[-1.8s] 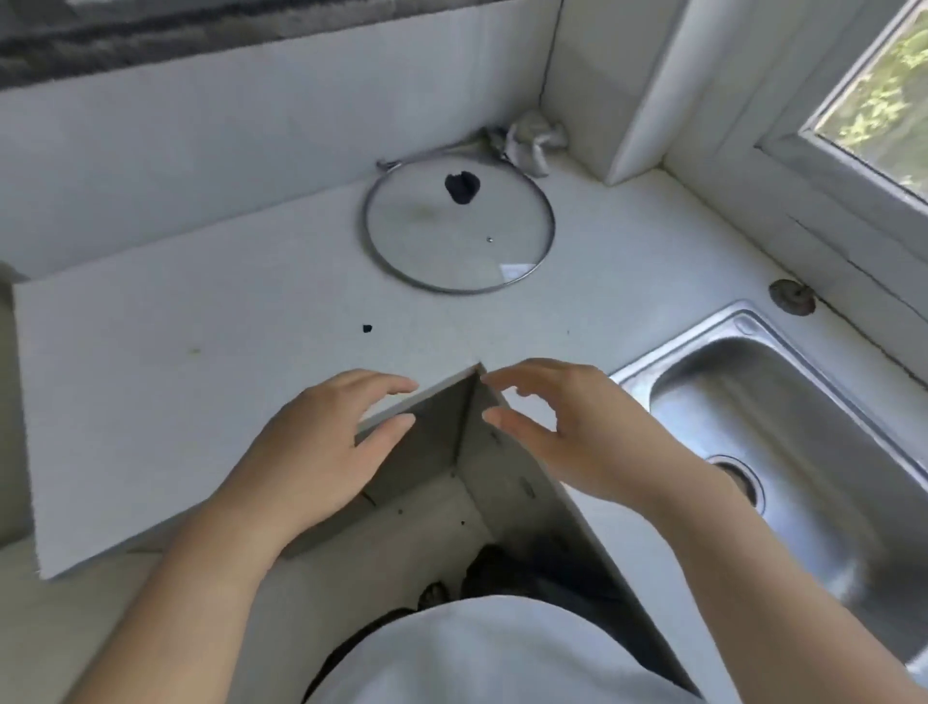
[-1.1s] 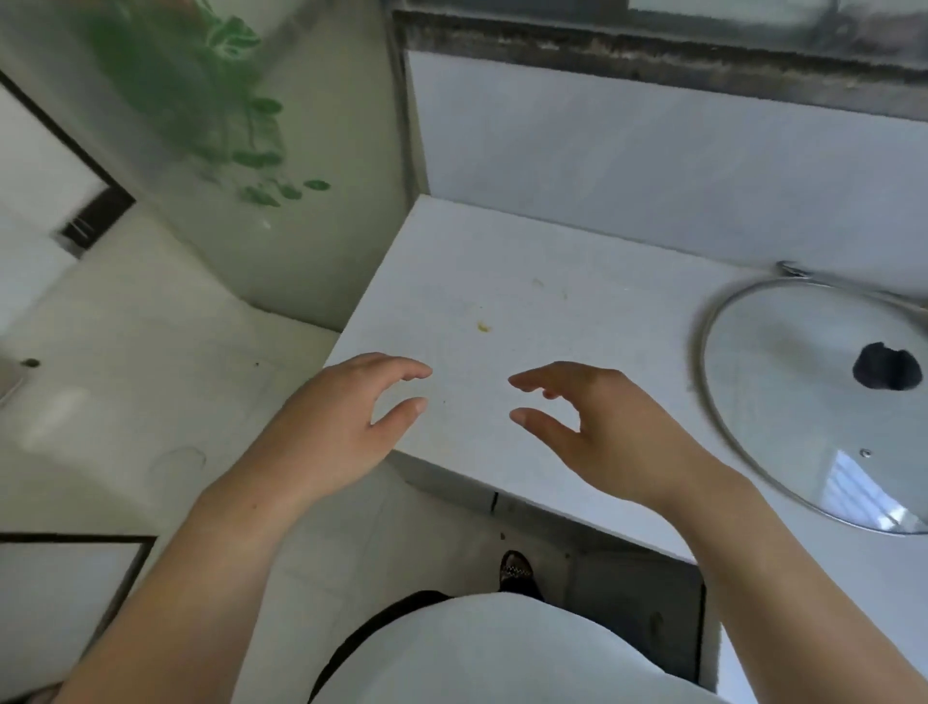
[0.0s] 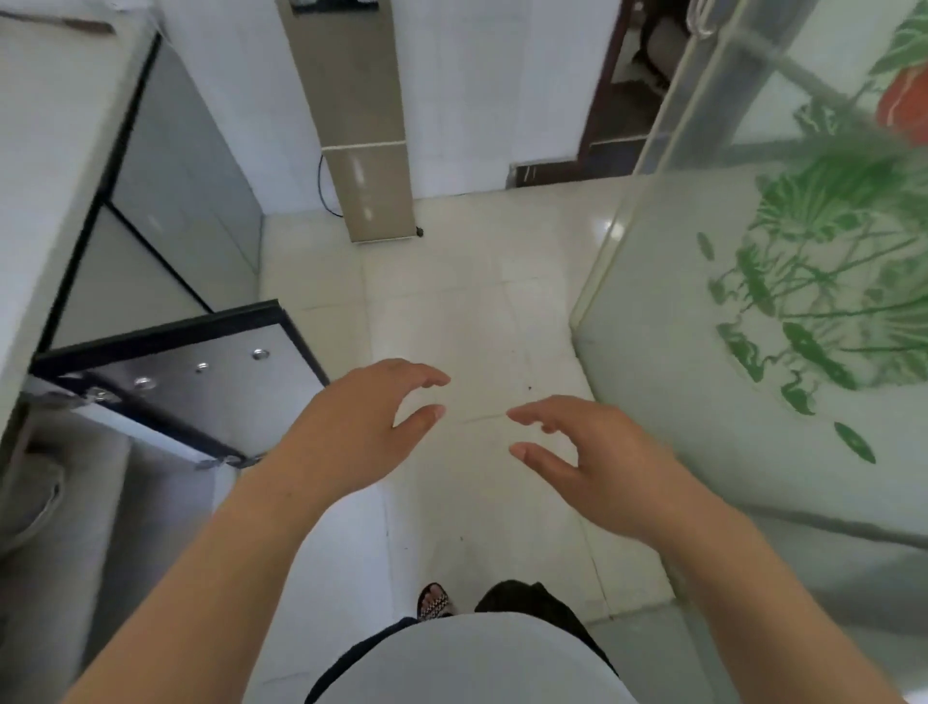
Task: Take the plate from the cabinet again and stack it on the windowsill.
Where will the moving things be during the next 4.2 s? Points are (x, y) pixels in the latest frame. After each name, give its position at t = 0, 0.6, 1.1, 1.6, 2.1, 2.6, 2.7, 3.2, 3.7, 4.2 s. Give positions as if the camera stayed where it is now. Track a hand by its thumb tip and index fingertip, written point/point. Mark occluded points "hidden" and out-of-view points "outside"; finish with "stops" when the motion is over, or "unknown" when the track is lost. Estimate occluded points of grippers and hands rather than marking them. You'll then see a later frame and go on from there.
left hand: (443, 402)/(457, 374) (170, 341)/(162, 327) (56, 495)/(38, 480) outside outside outside outside (67, 625)/(45, 625) (46, 630)/(28, 632) (20, 655)/outside
right hand: (509, 442)/(498, 404) (254, 291)/(233, 289) (110, 410)/(79, 423) outside outside outside outside (82, 605)/(65, 611) (72, 594)/(54, 599) (36, 608)/(1, 613)

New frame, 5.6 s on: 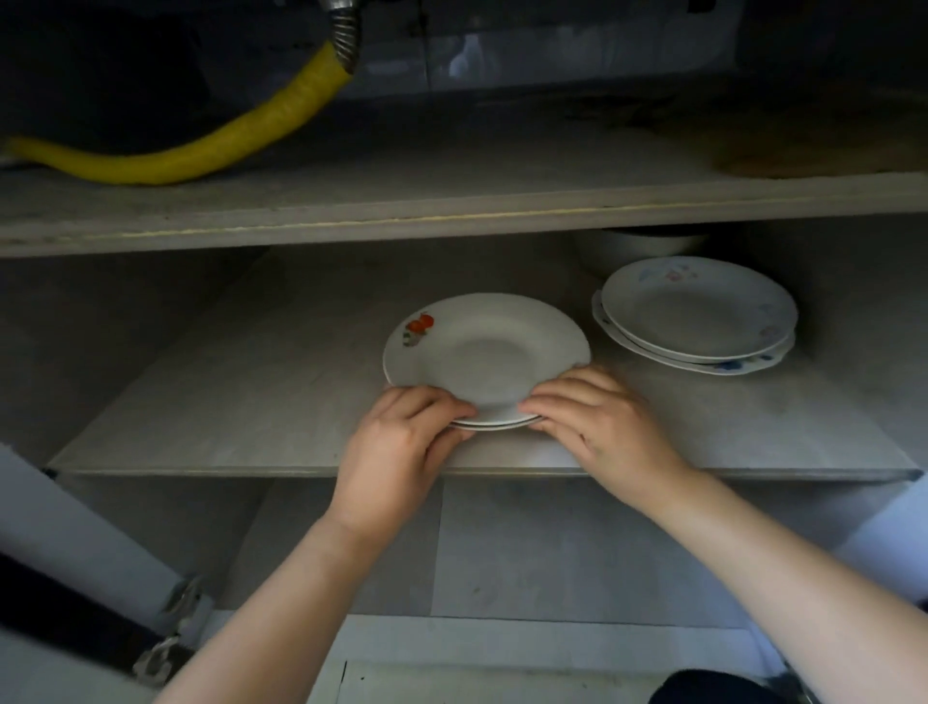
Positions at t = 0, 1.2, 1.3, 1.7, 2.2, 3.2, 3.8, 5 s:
stack of white plates with orange flower print: (487, 359) (510, 397) (506, 396) (505, 396) (504, 413) (271, 590) outside hidden
left hand: (468, 426)/(466, 417) (445, 405)/(418, 368) (434, 400)/(410, 366) (428, 413)/(412, 370) (424, 423)/(409, 375) (156, 639)/(177, 543) outside unknown
right hand: (536, 420)/(527, 404) (596, 385)/(593, 363) (583, 382)/(586, 356) (575, 398)/(591, 350) (581, 406)/(602, 354) (414, 522)/(419, 444) (208, 643)/(139, 577) unknown

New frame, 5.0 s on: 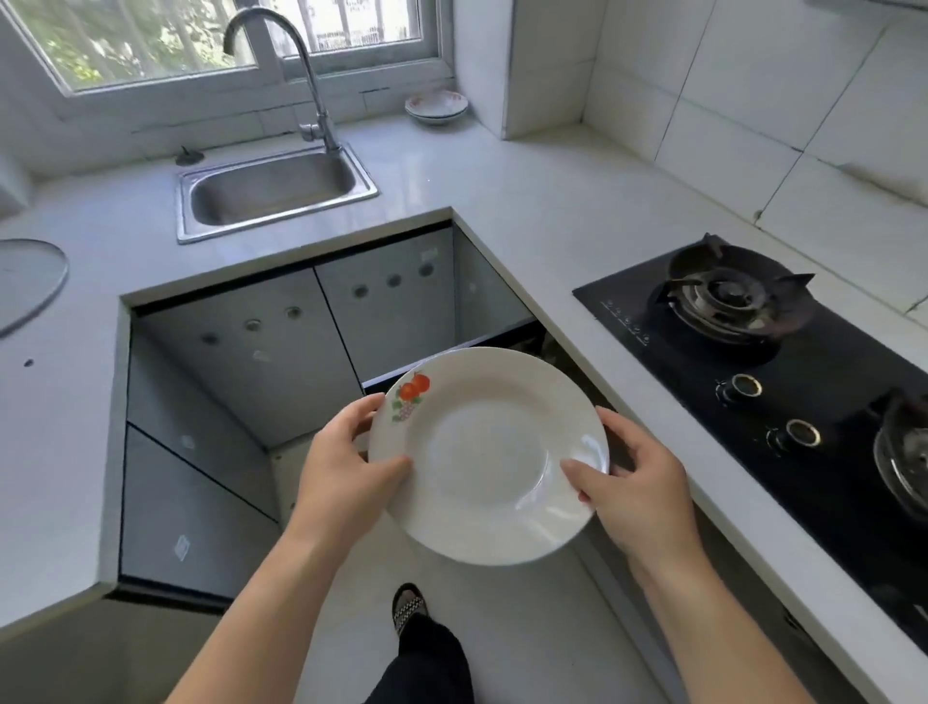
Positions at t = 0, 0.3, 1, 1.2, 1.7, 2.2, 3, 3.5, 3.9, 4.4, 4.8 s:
stack of white plates with orange flower print: (489, 454) (402, 432) (178, 333) (202, 296) (242, 201) (277, 124) (360, 104) (411, 78) (430, 74) (437, 92) (439, 99)
left hand: (405, 464)/(400, 393) (314, 443)/(306, 376) (98, 345)/(74, 289) (123, 304)/(106, 256) (180, 199)/(167, 159) (230, 117)/(230, 87) (323, 93)/(328, 74) (379, 69)/(382, 51) (402, 68)/(407, 55) (412, 91)/(414, 82) (414, 97)/(415, 89)
right hand: (564, 470)/(586, 408) (473, 439)/(493, 381) (247, 332)/(241, 287) (260, 294)/(267, 254) (288, 203)/(301, 170) (311, 128)/(328, 104) (388, 105)/(401, 88) (436, 82)/(442, 67) (453, 79)/(451, 60) (457, 90)/(454, 77) (459, 99)/(458, 90)

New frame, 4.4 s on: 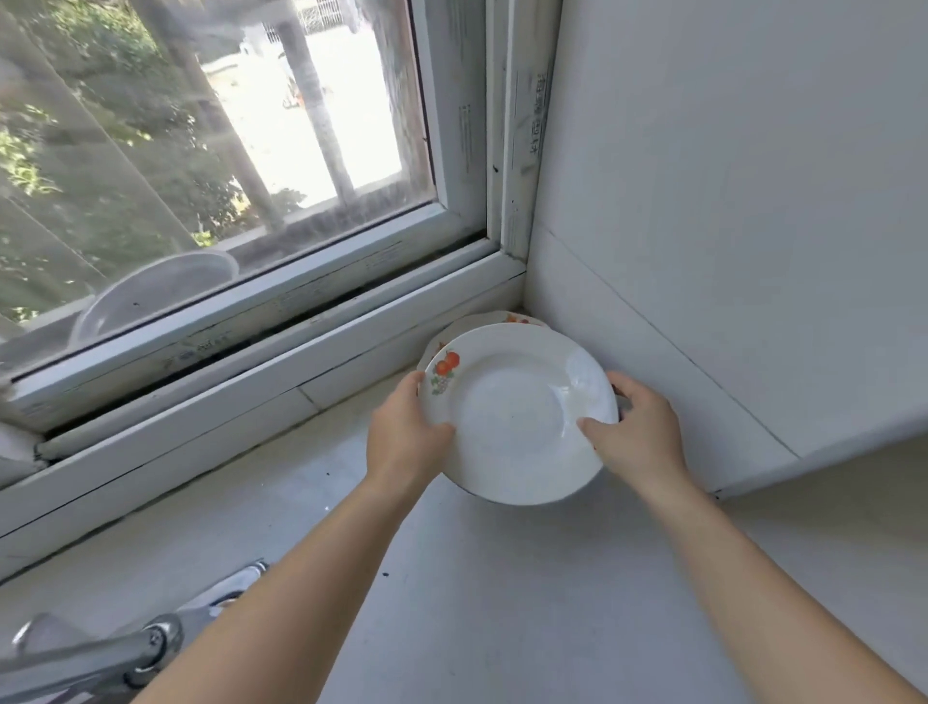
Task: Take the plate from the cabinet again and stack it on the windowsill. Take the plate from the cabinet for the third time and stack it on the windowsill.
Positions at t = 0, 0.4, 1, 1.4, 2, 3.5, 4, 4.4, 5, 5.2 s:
stack of white plates with orange flower print: (518, 412) (514, 395) (508, 389) (502, 387) (496, 388) (496, 388) hidden hidden hidden hidden
left hand: (443, 424)/(441, 373) (446, 406)/(443, 367) (442, 397)/(432, 352) (453, 404)/(430, 356) (439, 599)/(420, 520) unknown
right hand: (585, 421)/(581, 397) (578, 407)/(572, 383) (565, 404)/(563, 379) (552, 411)/(580, 366) (551, 614)/(578, 535) unknown

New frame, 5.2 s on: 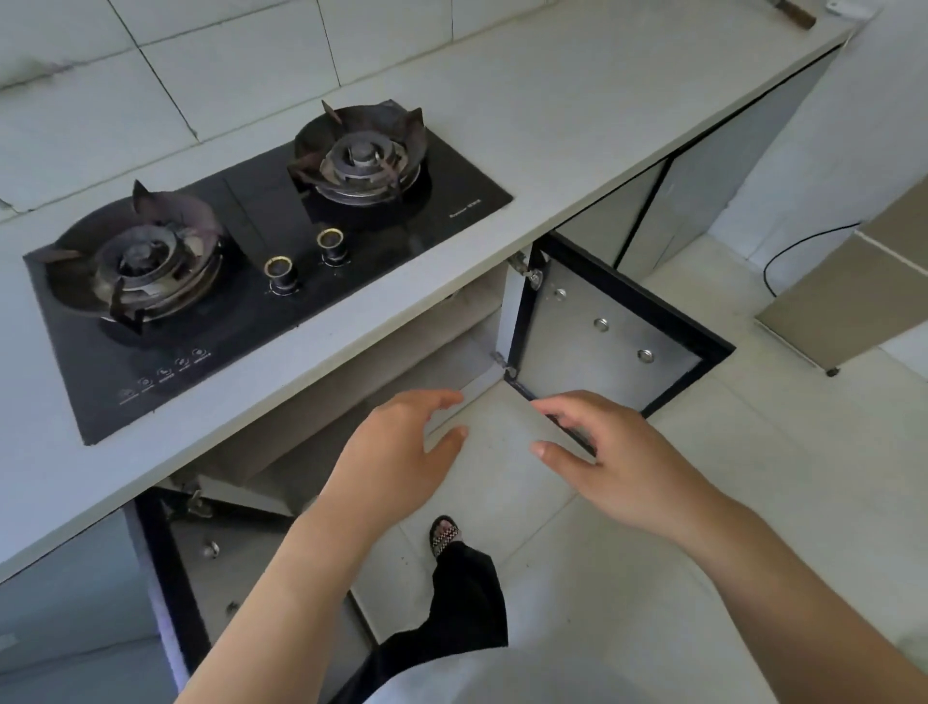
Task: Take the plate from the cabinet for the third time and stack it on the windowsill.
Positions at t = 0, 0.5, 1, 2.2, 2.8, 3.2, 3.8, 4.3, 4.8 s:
stack of white plates with pink and blue flower print: (439, 292) (439, 292) (439, 292) (439, 292) (439, 292) (441, 288) (457, 313) (457, 312) (454, 320)
left hand: (465, 422)/(467, 387) (477, 269)/(479, 251) (498, 245)/(485, 231) (438, 332)/(433, 321) (435, 333)/(423, 325) (434, 333)/(422, 323) (415, 317)/(402, 311) (419, 324)/(416, 310) (422, 337)/(413, 321)
right hand: (533, 441)/(527, 401) (529, 271)/(522, 249) (534, 203)/(516, 196) (463, 318)/(458, 307) (447, 307)/(439, 294) (450, 303)/(442, 298) (468, 341)/(462, 333) (470, 312)/(471, 291) (468, 315)/(467, 292)

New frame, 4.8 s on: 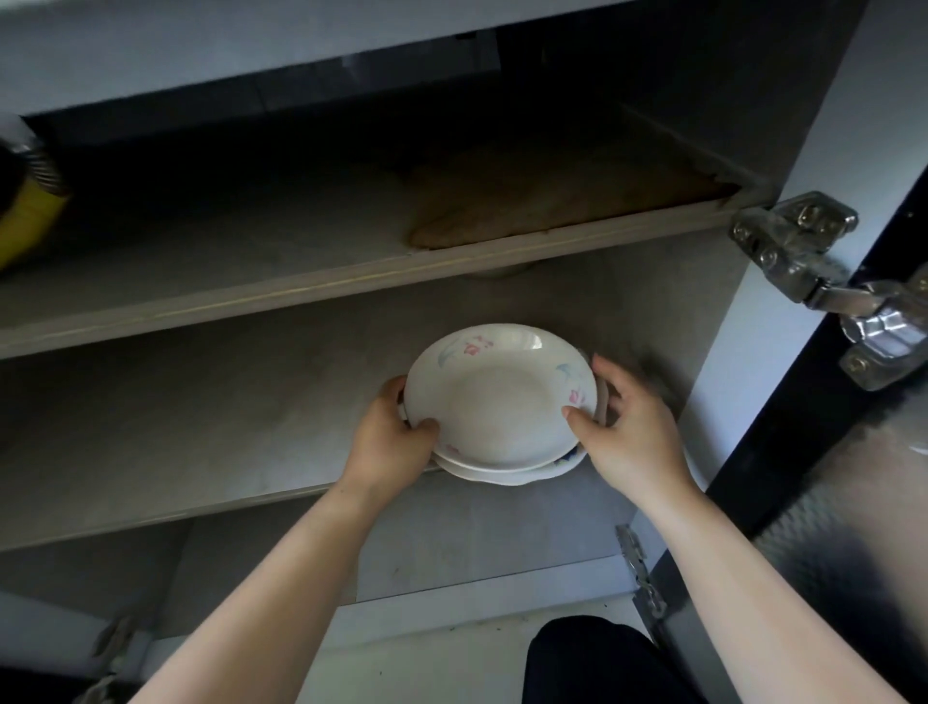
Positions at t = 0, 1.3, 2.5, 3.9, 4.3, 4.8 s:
stack of white plates with pink and blue flower print: (503, 401) (367, 510) hidden hidden hidden hidden
left hand: (428, 418)/(424, 375) (311, 540)/(301, 469) unknown
right hand: (565, 409)/(584, 352) (479, 491)/(472, 424) outside unknown

